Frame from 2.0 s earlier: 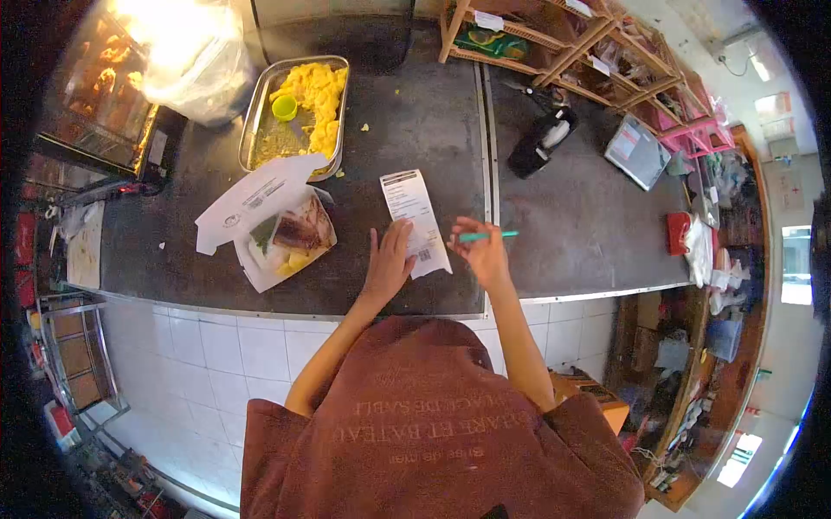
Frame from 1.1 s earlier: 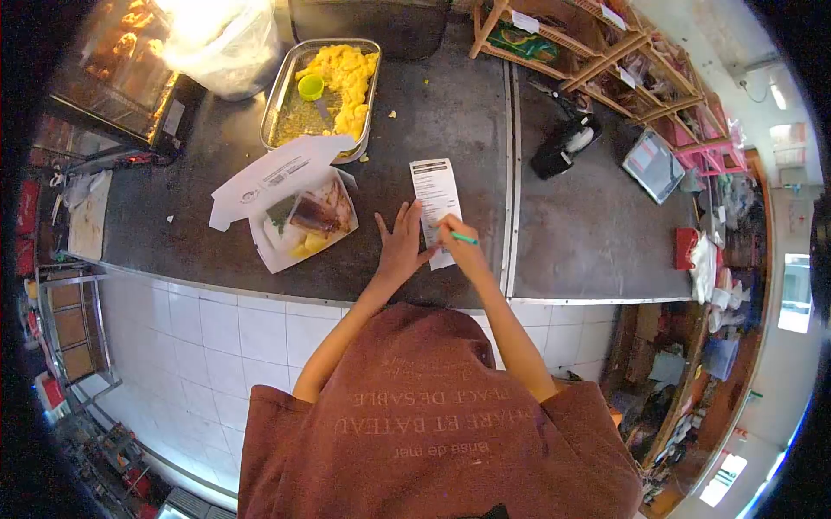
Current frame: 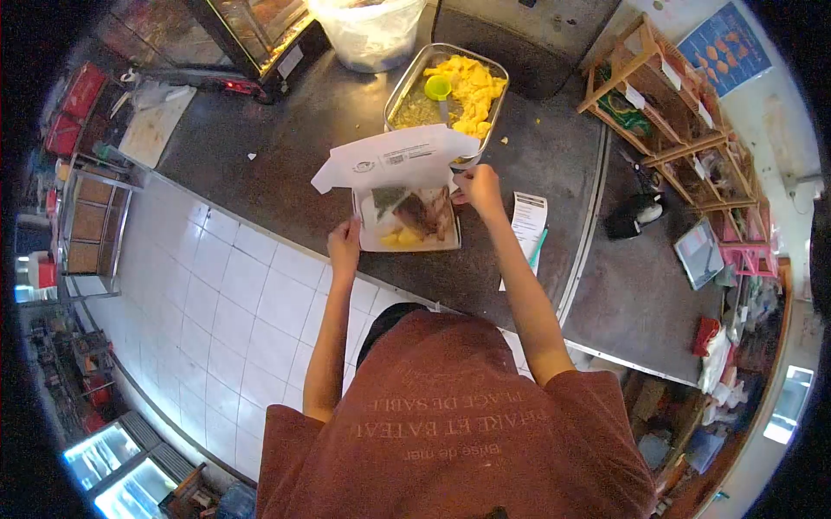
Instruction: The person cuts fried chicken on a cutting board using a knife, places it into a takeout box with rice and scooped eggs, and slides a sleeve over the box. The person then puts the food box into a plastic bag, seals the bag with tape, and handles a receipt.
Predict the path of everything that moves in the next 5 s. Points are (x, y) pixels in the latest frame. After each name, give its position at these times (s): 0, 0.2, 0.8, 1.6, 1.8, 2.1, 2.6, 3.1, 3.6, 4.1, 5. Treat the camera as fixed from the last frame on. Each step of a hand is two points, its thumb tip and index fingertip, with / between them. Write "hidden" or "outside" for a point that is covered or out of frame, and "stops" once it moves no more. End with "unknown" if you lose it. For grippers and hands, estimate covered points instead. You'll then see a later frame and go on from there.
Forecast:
orange takeout box: (406, 211) (413, 227) (415, 232) (408, 245) (412, 247) (414, 259) (415, 251) (430, 245) (435, 236) stops
black mesh food cover: (517, 39) (517, 39) (517, 39) (517, 39) (517, 39) (517, 39) (517, 39) (517, 39) (517, 39) (517, 39) (525, 3)
left hand: (357, 219)/(358, 227) (365, 235)/(364, 234) (366, 247)/(361, 242) (364, 245)/(343, 216) (369, 255)/(361, 230) (383, 283)/(370, 252) (393, 281)/(401, 257) (418, 281)/(425, 256) (429, 269)/(430, 245) (443, 267)/(437, 246) (429, 273)/(412, 223)
right hand: (457, 178)/(458, 183) (464, 205)/(467, 210) (463, 240)/(474, 220) (464, 252)/(463, 221) (448, 268)/(454, 228) (449, 281)/(447, 249) (448, 273)/(437, 249) (649, 222)/(640, 230) (628, 225)/(611, 232) (494, 246)/(490, 267) outside

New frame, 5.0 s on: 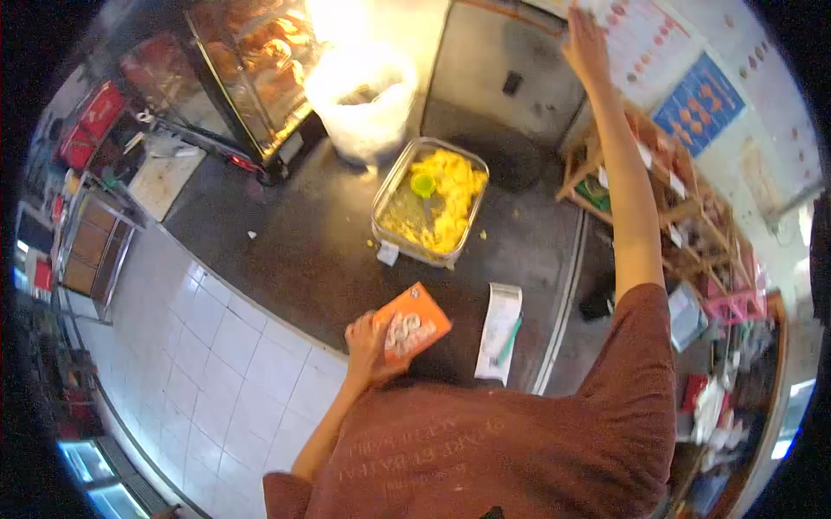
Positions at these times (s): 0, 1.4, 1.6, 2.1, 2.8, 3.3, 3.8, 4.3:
orange takeout box: (408, 326) (343, 389) (470, 417) (615, 445) (658, 386) stops
paper receipt: (499, 332) (483, 312) (619, 302) (664, 468) (662, 408) stops
black mesh food cover: (504, 97) (408, 199) stops
left hand: (406, 359)/(392, 315) (356, 435)/(312, 383) (466, 460)/(468, 413) (607, 470)/(634, 433) (657, 411)/(670, 379) (684, 429)/(687, 417) (697, 440)/(700, 433) (690, 446)/(692, 439)
right hand: (559, 34)/(569, 8) (496, 285)/(500, 277) (645, 309)/(640, 294) (681, 463)/(681, 454) (705, 409)/(708, 404) (704, 419)/(705, 417) stops

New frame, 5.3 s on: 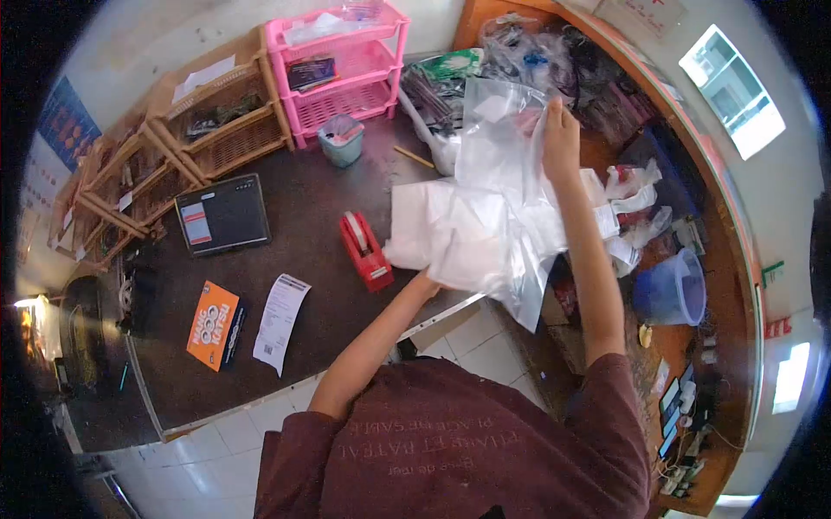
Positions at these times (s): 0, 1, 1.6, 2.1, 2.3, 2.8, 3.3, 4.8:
clear plastic bag: hidden hidden hidden hidden hidden hidden (458, 229) (313, 341)
stack of white plastic bags: (470, 236) (476, 226) (456, 233) (481, 224) (476, 222) (475, 224) (464, 219) (464, 219)
large clear plastic wrapper: (504, 188) (472, 179) (526, 173) (556, 174) (556, 174) (556, 174) (556, 174) hidden
left hand: (452, 235)/(469, 240) (417, 236)/(415, 223) (442, 234)/(444, 217) (432, 224)/(427, 219) (438, 215)/(435, 214) (456, 231)/(452, 211) (433, 225)/(434, 221) (276, 361)/(286, 357)
right hand: (553, 100)/(531, 114) (564, 152)/(570, 141) (544, 201)/(545, 186) (462, 250)/(451, 237) (438, 236)/(436, 220) (434, 235)/(434, 224) (458, 263)/(452, 250) (290, 363)/(285, 348)

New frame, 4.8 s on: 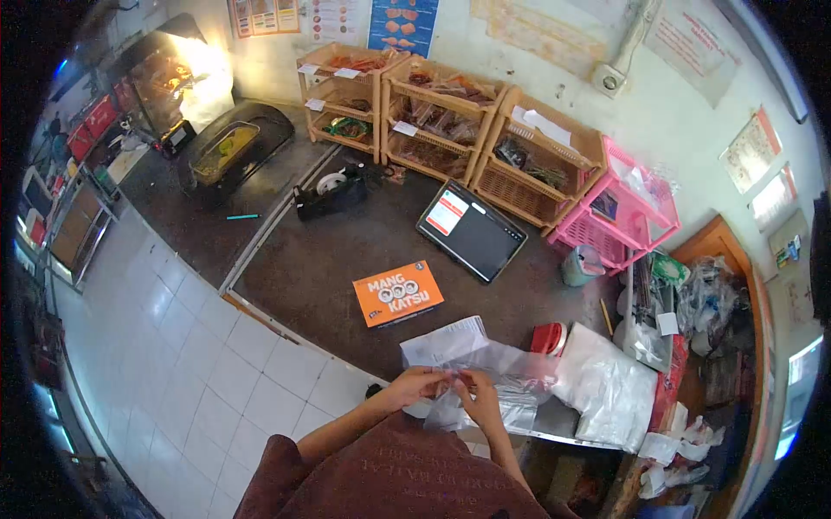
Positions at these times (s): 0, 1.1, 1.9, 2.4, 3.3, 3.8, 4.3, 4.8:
orange takeout box: (397, 293) (397, 293) (397, 293) (397, 293) (411, 298) (362, 212) (348, 305) (385, 300)
clear plastic bag: (491, 387) (314, 337) (298, 329) (261, 361) (276, 283) (342, 301) (349, 313) (371, 290)
left hand: (444, 372)/(450, 376) (306, 333)/(316, 341) (257, 354)/(272, 359) (186, 393)/(167, 374) (235, 272)/(214, 241) (301, 314)/(294, 305) (313, 353)/(309, 349) (317, 277)/(312, 255)
right hand: (458, 384)/(463, 371) (318, 345)/(319, 343) (320, 322)/(314, 307) (425, 305)/(407, 284) (408, 309)/(388, 279) (372, 252)/(383, 144) (363, 329)/(330, 291) (380, 319)/(356, 272)

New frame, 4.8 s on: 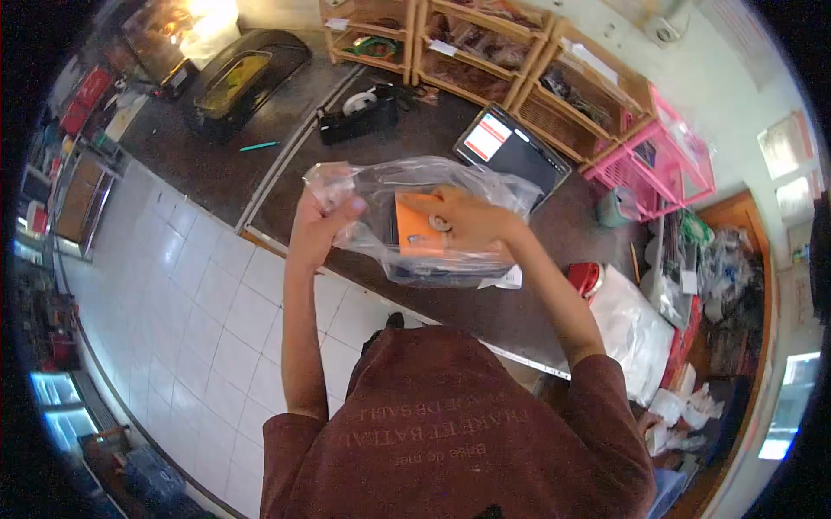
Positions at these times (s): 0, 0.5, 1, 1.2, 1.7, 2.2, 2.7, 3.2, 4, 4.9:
orange takeout box: (439, 231) (453, 222) (453, 223) (457, 222) (467, 222) (458, 222) (413, 229) (451, 257) (418, 262) (442, 253)
clear plastic bag: (426, 221) (453, 203) (451, 216) (452, 215) (459, 214) (450, 216) (415, 212) (458, 249) (428, 244) (458, 243)
wrapped white plastic cutlery: hidden hidden hidden hidden (671, 293) (601, 134) (417, 224) (462, 253) hidden hidden
left hand: (366, 207)/(357, 181) (422, 160)/(407, 120) (390, 188)/(376, 162) (387, 185)/(371, 166) (413, 183)/(397, 165) (384, 209)/(372, 200) (326, 197)/(320, 188) (405, 233)/(377, 159) (409, 263)/(387, 213) (463, 248)/(460, 239)
right hand: (431, 251)/(404, 199) (415, 241)/(404, 200) (622, 213)/(614, 207) (672, 279)/(672, 279) (682, 290)/(683, 293) (573, 178)/(574, 165) (495, 215)/(507, 205) (439, 217)/(445, 205) (415, 225)/(416, 221) (462, 232)/(455, 238)

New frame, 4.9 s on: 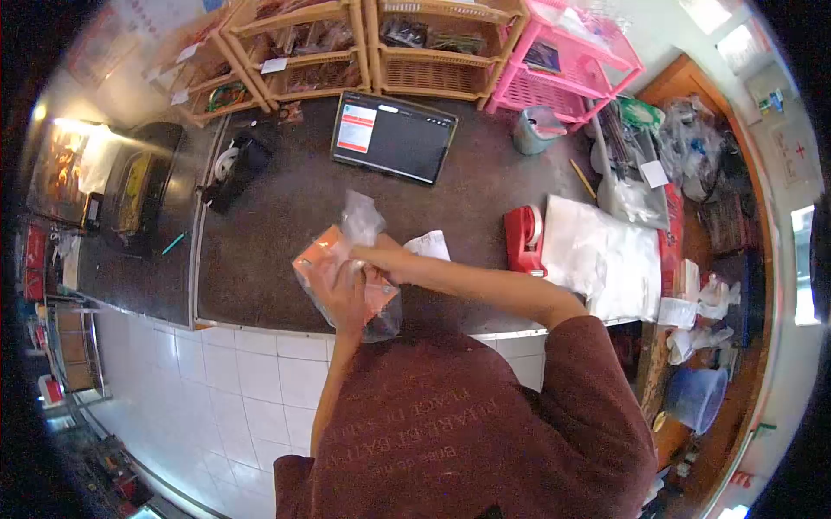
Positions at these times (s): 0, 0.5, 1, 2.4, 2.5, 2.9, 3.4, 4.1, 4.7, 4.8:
orange takeout box: (345, 278) (364, 264) (366, 265) (350, 282) (349, 282) (345, 285) (351, 284) stops
clear plastic bag: (351, 266) (365, 250) (363, 249) (346, 266) (345, 267) (339, 275) (347, 275) (345, 278) (351, 272) (352, 272)
thin cable tie: hidden hidden (505, 106) (335, 279) (340, 278) (347, 281) (354, 278) (356, 277) (362, 277) (367, 278)
left hand: (355, 270)/(348, 262) (361, 257)/(367, 252) (358, 258)/(360, 247) (333, 285)/(325, 273) (338, 294)/(334, 283) (346, 290)/(345, 285) (350, 285)/(345, 284) (354, 285)/(348, 285) (361, 282)/(356, 275) (360, 285)/(357, 277)
right hand: (347, 255)/(350, 259) (529, 110)/(533, 112) (519, 94)/(522, 92) (361, 286)/(348, 278) (358, 283)/(348, 276) (357, 281)/(350, 273) (364, 276)/(364, 270) (363, 277)/(361, 273) (378, 288)/(380, 285) (381, 288)/(383, 287)

